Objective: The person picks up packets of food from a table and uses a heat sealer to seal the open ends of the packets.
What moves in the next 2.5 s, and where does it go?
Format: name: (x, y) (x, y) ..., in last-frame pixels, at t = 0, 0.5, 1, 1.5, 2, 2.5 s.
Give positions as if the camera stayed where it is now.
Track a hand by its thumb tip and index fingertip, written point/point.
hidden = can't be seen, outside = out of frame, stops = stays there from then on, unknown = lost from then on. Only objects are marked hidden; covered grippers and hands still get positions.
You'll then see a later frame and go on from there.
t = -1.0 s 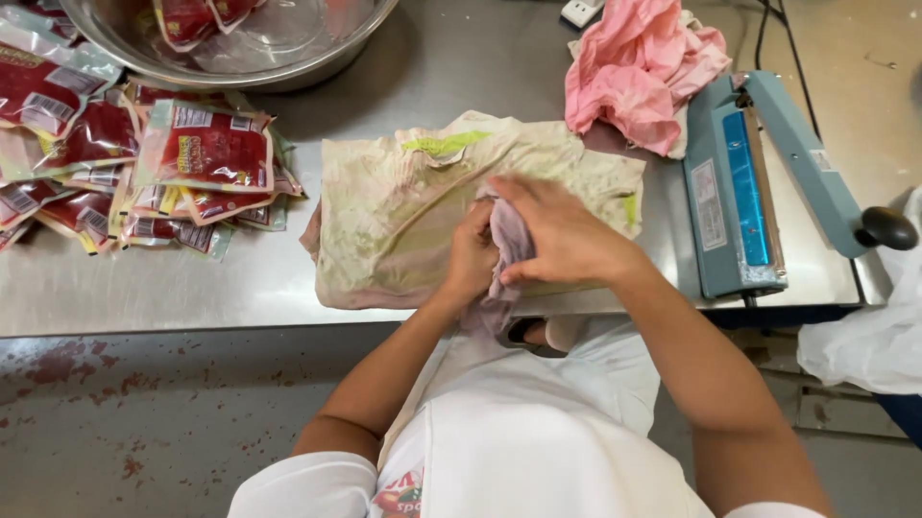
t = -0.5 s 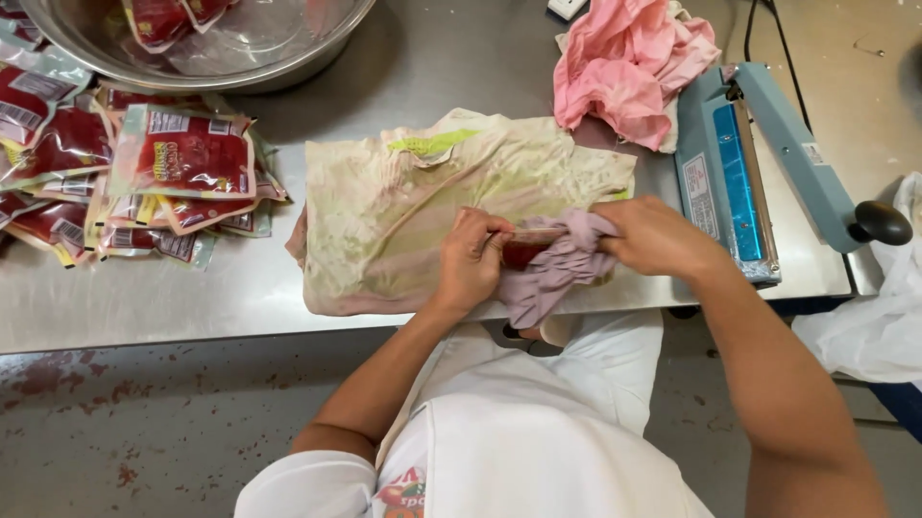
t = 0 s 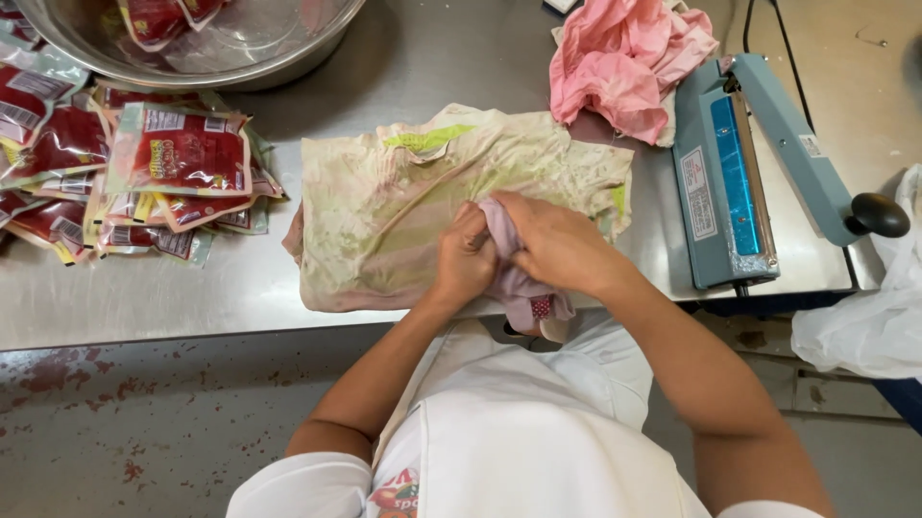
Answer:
lilac wiping cloth: (513, 262) (650, 233) (609, 148) stops
red food packet: (538, 246) (550, 248) (543, 248) (682, 252) (710, 174) (694, 173)
blue-grey heat sealer lever with black knob: (797, 150) (797, 150) (797, 150) (797, 150) (797, 150) (763, 156)
left hand: (500, 224)/(500, 235) (504, 227)/(508, 229) (508, 221)/(509, 220) (650, 267)/(651, 242) (685, 191)/(670, 171) (672, 194)/(663, 170)
right hand: (514, 257)/(491, 192) (717, 204)/(686, 195) (570, 234)/(577, 238) (750, 257)/(744, 267) (815, 138)/(799, 155) (795, 225)/(789, 195)

